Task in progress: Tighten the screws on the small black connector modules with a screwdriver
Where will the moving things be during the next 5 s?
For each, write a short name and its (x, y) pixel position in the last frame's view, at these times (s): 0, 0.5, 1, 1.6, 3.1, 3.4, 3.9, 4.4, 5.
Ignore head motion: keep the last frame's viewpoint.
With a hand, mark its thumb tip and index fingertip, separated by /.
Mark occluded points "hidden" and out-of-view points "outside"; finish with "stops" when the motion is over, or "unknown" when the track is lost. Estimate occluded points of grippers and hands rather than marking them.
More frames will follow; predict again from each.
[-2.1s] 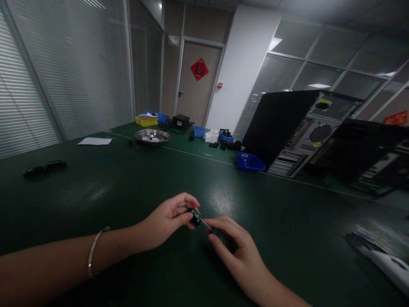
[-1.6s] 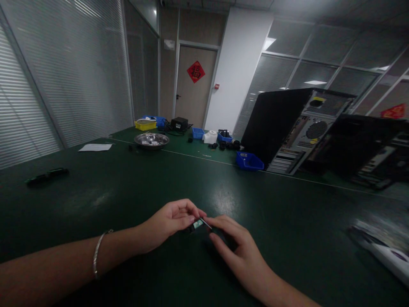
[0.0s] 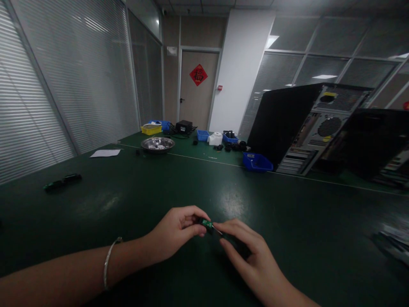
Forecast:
small black connector module with green board: (206, 225) (197, 231) (201, 233) (208, 221) (201, 222) (202, 221) (202, 222) stops
left hand: (208, 233)/(212, 224) (202, 222)/(212, 224) (205, 230)/(210, 223) (206, 218)/(208, 218) (209, 230)/(198, 216) (209, 230)/(208, 214) (210, 231)/(206, 215) (211, 235)/(209, 218) (205, 227)/(211, 220)
right hand: (222, 241)/(210, 227) (224, 235)/(215, 226) (225, 235)/(215, 226) (222, 246)/(210, 231) (222, 243)/(210, 229) (222, 242)/(211, 227) (223, 242)/(211, 226) (224, 244)/(210, 228) (227, 235)/(218, 223)

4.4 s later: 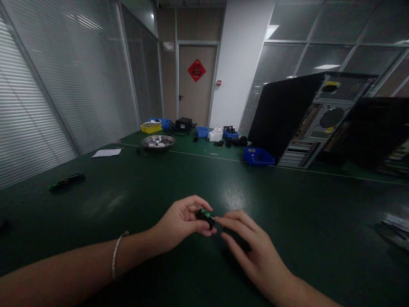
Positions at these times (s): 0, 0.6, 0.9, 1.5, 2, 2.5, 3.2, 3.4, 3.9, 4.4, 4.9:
small black connector module with green board: (206, 217) (203, 218) (209, 237) (209, 238) (206, 219) (206, 223) (194, 223) (194, 221) (205, 232) (212, 234) (212, 231)
small green-handled screwdriver: (228, 231) (233, 224) (234, 224) (228, 236) (233, 226) (235, 222) (232, 226) (233, 225) (229, 237) stops
left hand: (213, 228)/(211, 212) (207, 220)/(213, 213) (212, 244)/(228, 236) (213, 262)/(214, 234) (209, 237)/(213, 212) (211, 242)/(212, 215) (210, 234)/(212, 218) (201, 241)/(214, 216) (212, 259)/(220, 227) (220, 264)/(224, 232) (219, 244)/(226, 227)
right hand: (227, 236)/(212, 221) (230, 227)/(220, 216) (230, 227)/(220, 217) (224, 253)/(223, 237) (229, 231)/(226, 228) (225, 225)/(227, 220) (221, 232)/(227, 227) (222, 228)/(228, 224) (223, 244)/(221, 240) (225, 244)/(220, 241) (225, 246)/(220, 242)

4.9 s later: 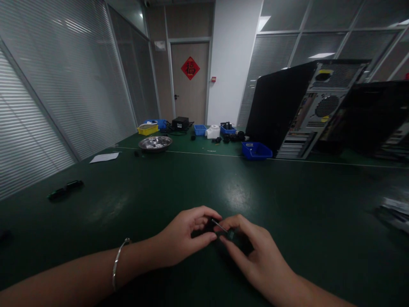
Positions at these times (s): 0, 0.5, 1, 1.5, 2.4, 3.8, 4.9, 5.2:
small black connector module with green board: (211, 227) (214, 230) (212, 231) (213, 230) (214, 231) (180, 183) (203, 215) (205, 218)
small green-handled screwdriver: (229, 234) (230, 230) (230, 234) (231, 231) (231, 231) (234, 223) (229, 225) (228, 230)
left hand: (218, 239)/(224, 222) (219, 252)/(225, 225) (219, 251)/(226, 223) (220, 253)/(227, 227) (223, 249)/(228, 232) (180, 183)/(185, 178) (207, 221)/(212, 211) (208, 226)/(213, 215)
right hand: (225, 240)/(219, 238) (225, 236)/(221, 234) (224, 239)/(221, 240) (224, 235)/(220, 234) (225, 234)/(222, 235) (228, 225)/(223, 220) (225, 230)/(210, 212) (224, 233)/(209, 216)

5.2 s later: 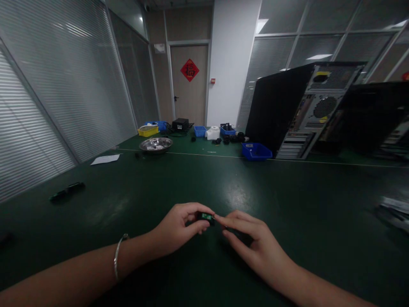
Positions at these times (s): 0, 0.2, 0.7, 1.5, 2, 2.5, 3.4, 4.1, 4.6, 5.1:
left hand: (210, 226)/(215, 215) (210, 226)/(216, 216) (212, 228)/(217, 218) (212, 228)/(217, 218) (213, 230)/(218, 219) (213, 228)/(218, 218) (214, 223)/(219, 207) (214, 234)/(219, 211) (213, 224)/(206, 213) (212, 225)/(216, 214)
right hand: (226, 232)/(211, 216) (225, 232)/(210, 217) (225, 235)/(214, 224) (224, 235)/(213, 223) (224, 235)/(213, 224) (224, 233)/(214, 223) (225, 237)/(209, 217) (225, 238)/(210, 221) (230, 230)/(218, 221) (228, 232)/(215, 223)

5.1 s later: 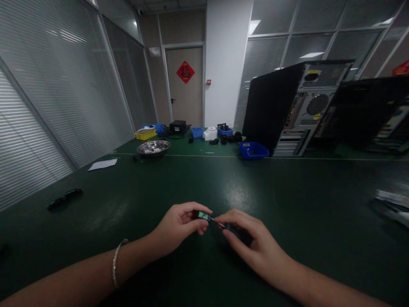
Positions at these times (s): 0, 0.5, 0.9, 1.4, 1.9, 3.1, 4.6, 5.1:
small black connector module with green board: (203, 217) (204, 220) (205, 220) (205, 222) (202, 217) (202, 221) (210, 255) (211, 247)
small green-handled screwdriver: (228, 227) (228, 229) (227, 230) (227, 230) (228, 240) outside (234, 265) (234, 257)
left hand: (209, 226)/(213, 214) (209, 229)/(214, 218) (210, 230)/(213, 221) (211, 230)/(215, 221) (209, 224)/(212, 214) (209, 230)/(213, 219) (213, 275)/(212, 246) (219, 254)/(216, 238)
right hand: (225, 232)/(212, 224) (225, 235)/(212, 226) (224, 234)/(211, 227) (223, 236)/(211, 228) (224, 251)/(217, 249) outside (222, 276)/(209, 256) (221, 264)/(209, 245)

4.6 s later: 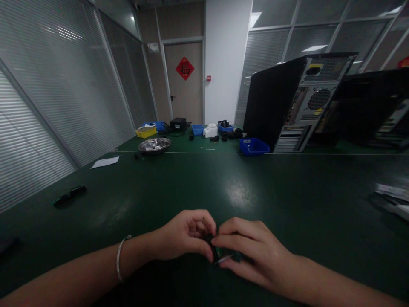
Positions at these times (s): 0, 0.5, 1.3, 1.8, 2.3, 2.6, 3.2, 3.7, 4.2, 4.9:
small black connector module with green board: (212, 246) (213, 239) (177, 179) (207, 215) (206, 212) (203, 212) (204, 213) stops
small green-handled screwdriver: (235, 255) (234, 247) (233, 239) (231, 215) (228, 220) (228, 221) (230, 222) stops
left hand: (215, 264)/(214, 238) (221, 245)/(217, 231) (181, 181)/(183, 174) (209, 218)/(217, 210) (206, 210)/(215, 206) (209, 218)/(213, 209) (209, 219)/(215, 211) (209, 218)/(216, 211) (210, 222)/(216, 212) (210, 224)/(217, 213)
right hand: (223, 265)/(210, 247) (223, 254)/(211, 236) (224, 250)/(211, 235) (228, 221)/(216, 207) (225, 226)/(212, 212) (225, 226)/(211, 211) (224, 224)/(211, 213) (224, 224)/(211, 214) (225, 226)/(212, 215) (225, 228)/(212, 216)

